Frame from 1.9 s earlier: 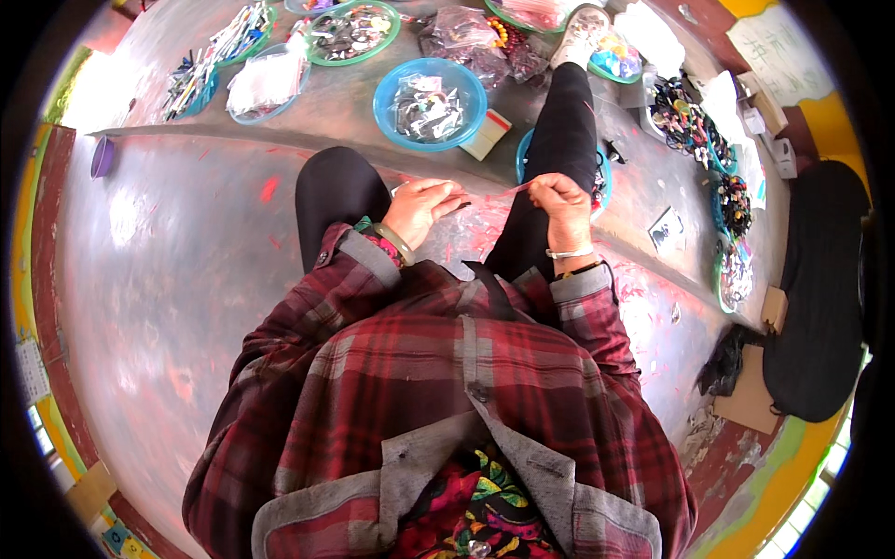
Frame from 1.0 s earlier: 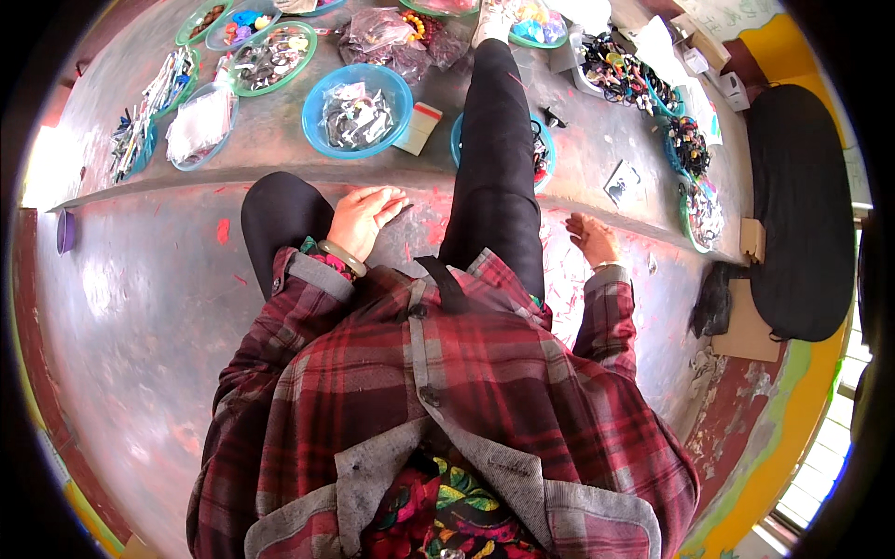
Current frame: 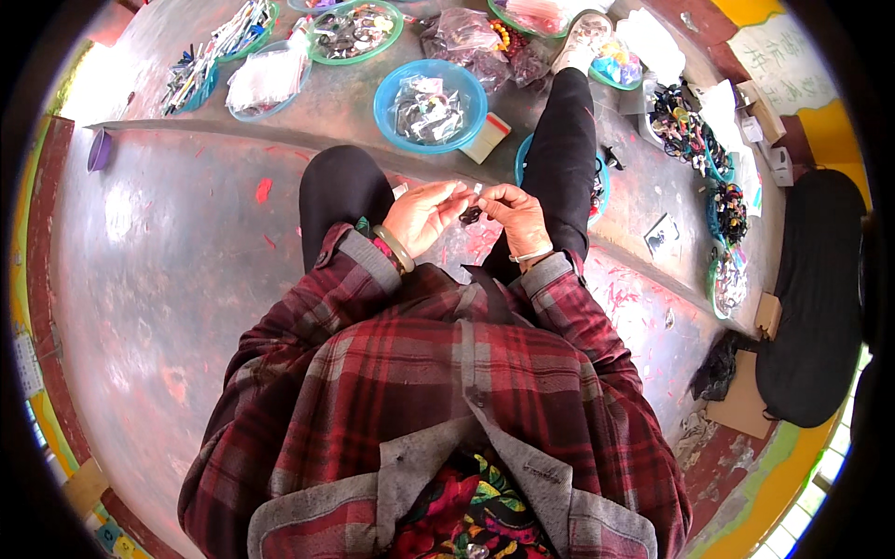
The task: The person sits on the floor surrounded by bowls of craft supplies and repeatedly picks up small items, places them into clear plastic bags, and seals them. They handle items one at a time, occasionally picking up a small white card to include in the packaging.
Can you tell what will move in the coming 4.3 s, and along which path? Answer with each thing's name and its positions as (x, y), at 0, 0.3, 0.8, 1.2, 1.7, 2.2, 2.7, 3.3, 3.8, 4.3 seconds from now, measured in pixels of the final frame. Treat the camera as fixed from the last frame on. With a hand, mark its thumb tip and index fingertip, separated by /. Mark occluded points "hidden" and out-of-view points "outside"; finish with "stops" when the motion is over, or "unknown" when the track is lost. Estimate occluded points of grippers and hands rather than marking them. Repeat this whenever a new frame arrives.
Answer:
left hand: (445, 185)/(459, 185) (454, 190)/(466, 189) (467, 206)/(473, 197) (458, 198)/(465, 197) (459, 197)/(468, 198) (453, 198)/(464, 197) (460, 203)/(467, 201) (461, 202)/(468, 201) (461, 198)/(471, 199) (459, 193)/(468, 195)

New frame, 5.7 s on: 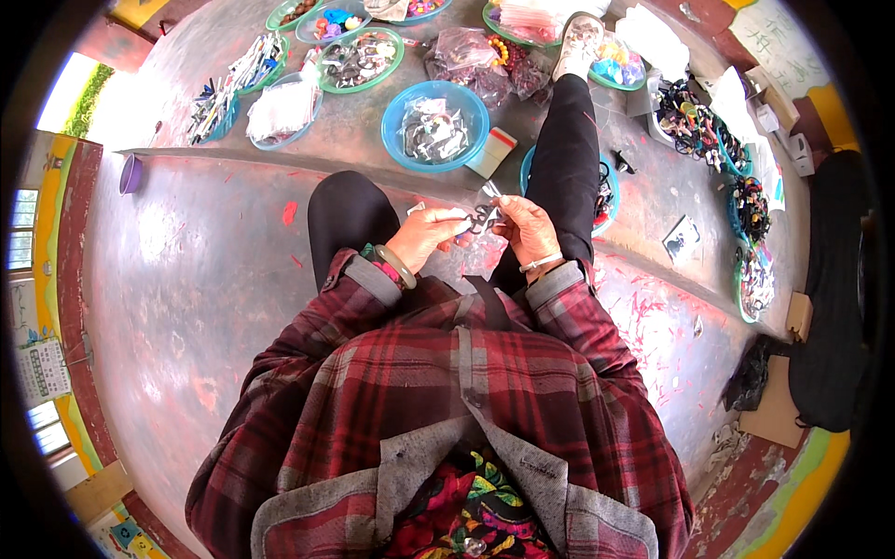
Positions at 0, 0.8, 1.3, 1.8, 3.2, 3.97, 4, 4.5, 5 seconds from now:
clear bag with black hair tie: (482, 214) (447, 185) (430, 131) hidden hidden hidden hidden hidden hidden
stack of plastic bags with red strip: (492, 152) (492, 152) (492, 152) (492, 152) (503, 154) (459, 191) (460, 194) (459, 214) (461, 219)
left hand: (464, 222)/(471, 221) (424, 186)/(432, 191) (466, 213)/(476, 220) (446, 207)/(440, 228) (453, 215)/(455, 233) (437, 193)/(439, 190) (442, 195)/(445, 191) (461, 224)/(470, 213) (467, 230)/(473, 214)
right hand: (507, 200)/(501, 204) (512, 195)/(498, 200) (505, 201)/(494, 205) (503, 222)/(503, 241) (489, 166)/(490, 157) (468, 190)/(475, 189) (466, 196)/(472, 193) (473, 206)/(477, 203) (475, 201)/(485, 209)

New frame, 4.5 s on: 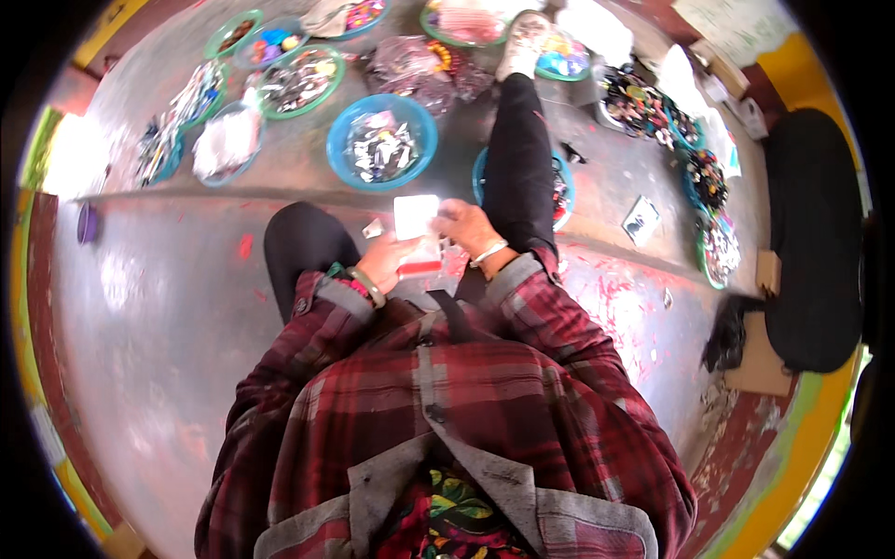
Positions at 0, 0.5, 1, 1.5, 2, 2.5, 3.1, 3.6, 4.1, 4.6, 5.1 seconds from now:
stack of plastic bags with red strip: (417, 232) (417, 238) (417, 239) (411, 236) (408, 235) (414, 240) (411, 238) (418, 243) (416, 242) (434, 226) (450, 166)
clear plastic bag with red strip: hidden hidden hidden hidden hidden hidden hidden hidden (447, 226) (486, 185) (475, 198)
left hand: (420, 241)/(427, 228) (426, 245)/(430, 229) (428, 246)/(432, 231) (420, 232)/(425, 223) (422, 236)/(425, 223) (426, 249)/(430, 233) (426, 250)/(429, 235) (431, 256)/(436, 240) (428, 254)/(435, 236) (435, 241)/(436, 231) (438, 199)/(440, 201)
right hand: (430, 220)/(433, 216) (431, 216)/(442, 222) (430, 216)/(441, 220) (435, 216)/(438, 216) (429, 227)/(426, 218) (427, 228)/(425, 222) (427, 233)/(424, 228) (427, 229)/(426, 221) (456, 196)/(453, 198) (503, 178)/(502, 178) (495, 179)/(497, 178)

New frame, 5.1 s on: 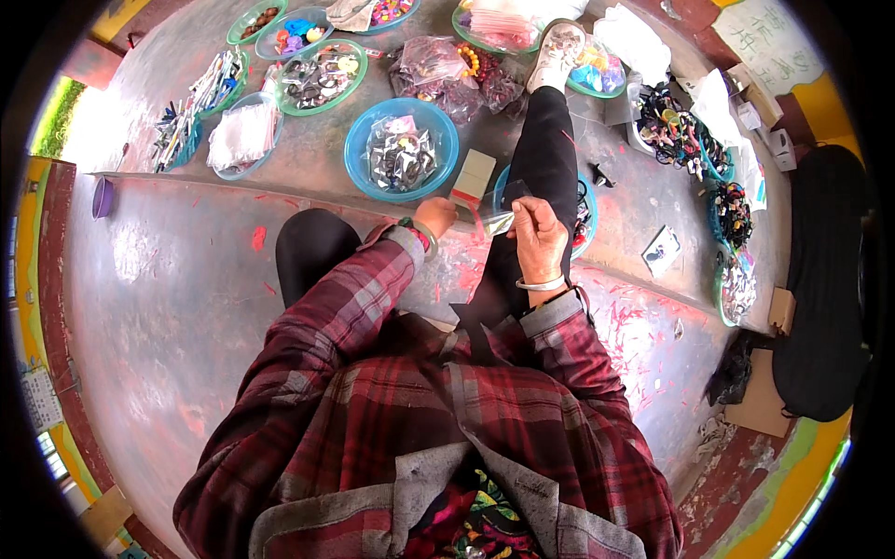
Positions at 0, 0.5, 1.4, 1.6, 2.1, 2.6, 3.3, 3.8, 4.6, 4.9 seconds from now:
clear plastic bag with red strip: (492, 224) (455, 239) (435, 250) (441, 243) stops
left hand: (456, 212)/(457, 214) (446, 242)/(459, 246) (430, 240)/(437, 240) (432, 244)/(439, 245) (432, 245)/(441, 246) (430, 246)/(440, 247) (432, 248)/(441, 247) (431, 245)/(436, 248) stops
right hand: (515, 206)/(517, 204) (488, 218)/(482, 219) (450, 250)/(448, 248) (460, 244)/(457, 243) (452, 258)/(449, 254) (448, 260)/(447, 258) (449, 260)/(452, 260) (448, 259)/(446, 255) stops

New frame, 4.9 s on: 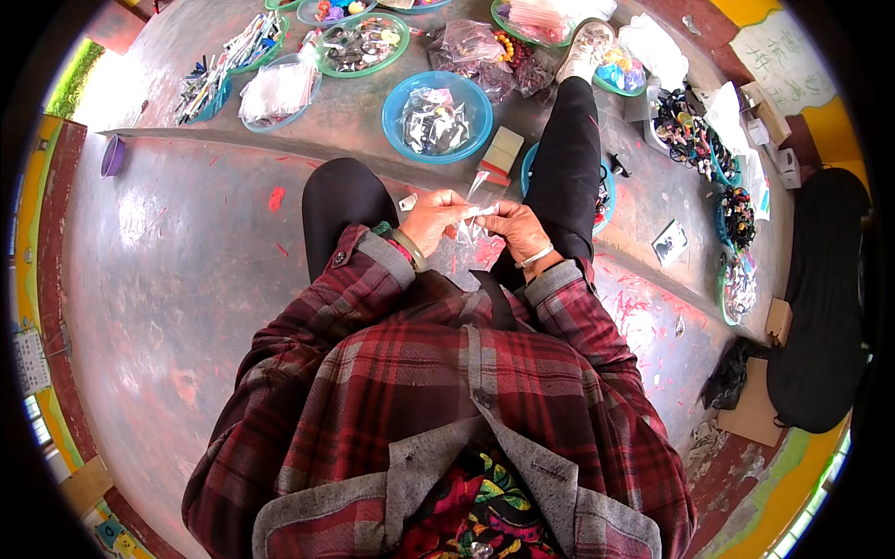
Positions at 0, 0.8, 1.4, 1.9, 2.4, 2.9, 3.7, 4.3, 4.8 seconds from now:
left hand: (470, 208)/(468, 212) (463, 200)/(469, 202) (473, 211)/(476, 210) (462, 196)/(470, 198) (468, 208)/(470, 207) (462, 205)/(464, 201) (453, 196)/(462, 194) stops
right hand: (482, 221)/(479, 215) (477, 224)/(476, 222) (479, 223)/(484, 222) (478, 219)/(487, 222) (494, 209)/(499, 189) (494, 202)/(491, 206) (500, 197)/(486, 200) (500, 199)/(480, 199) (504, 196)/(475, 201)

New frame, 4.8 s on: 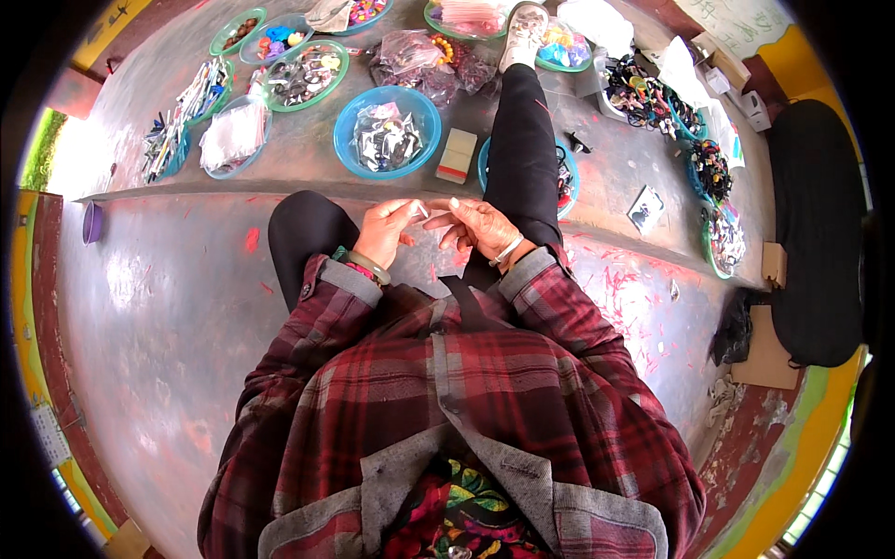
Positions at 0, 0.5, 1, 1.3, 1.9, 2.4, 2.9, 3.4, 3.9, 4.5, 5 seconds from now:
clear plastic bag with red strip: (432, 214) (435, 204) (427, 219) (418, 218) (417, 207) (419, 211) (421, 212) (423, 219) (422, 215) (439, 228) (441, 241)
dark hair tie with white tag: hidden hidden hidden hidden hidden hidden (567, 155) (576, 160) (465, 181) (438, 201) (440, 210)
left hand: (413, 203)/(422, 204) (405, 198)/(416, 199) (432, 221)/(435, 211) (422, 215)/(431, 211) (421, 211)/(427, 207) (423, 214)/(427, 213) (425, 217)/(430, 214) (432, 219)/(437, 218) (422, 217)/(435, 210) (435, 232)/(443, 224) (438, 243)/(445, 233)
right hand: (457, 198)/(432, 208) (456, 207)/(450, 201) (447, 222)/(444, 213) (438, 233)/(436, 225) (576, 164)/(577, 157) (551, 143)/(560, 148) (579, 164)/(579, 172) (586, 167)/(583, 170) (480, 181)/(479, 185) (452, 204)/(454, 186) (444, 219)/(440, 192)

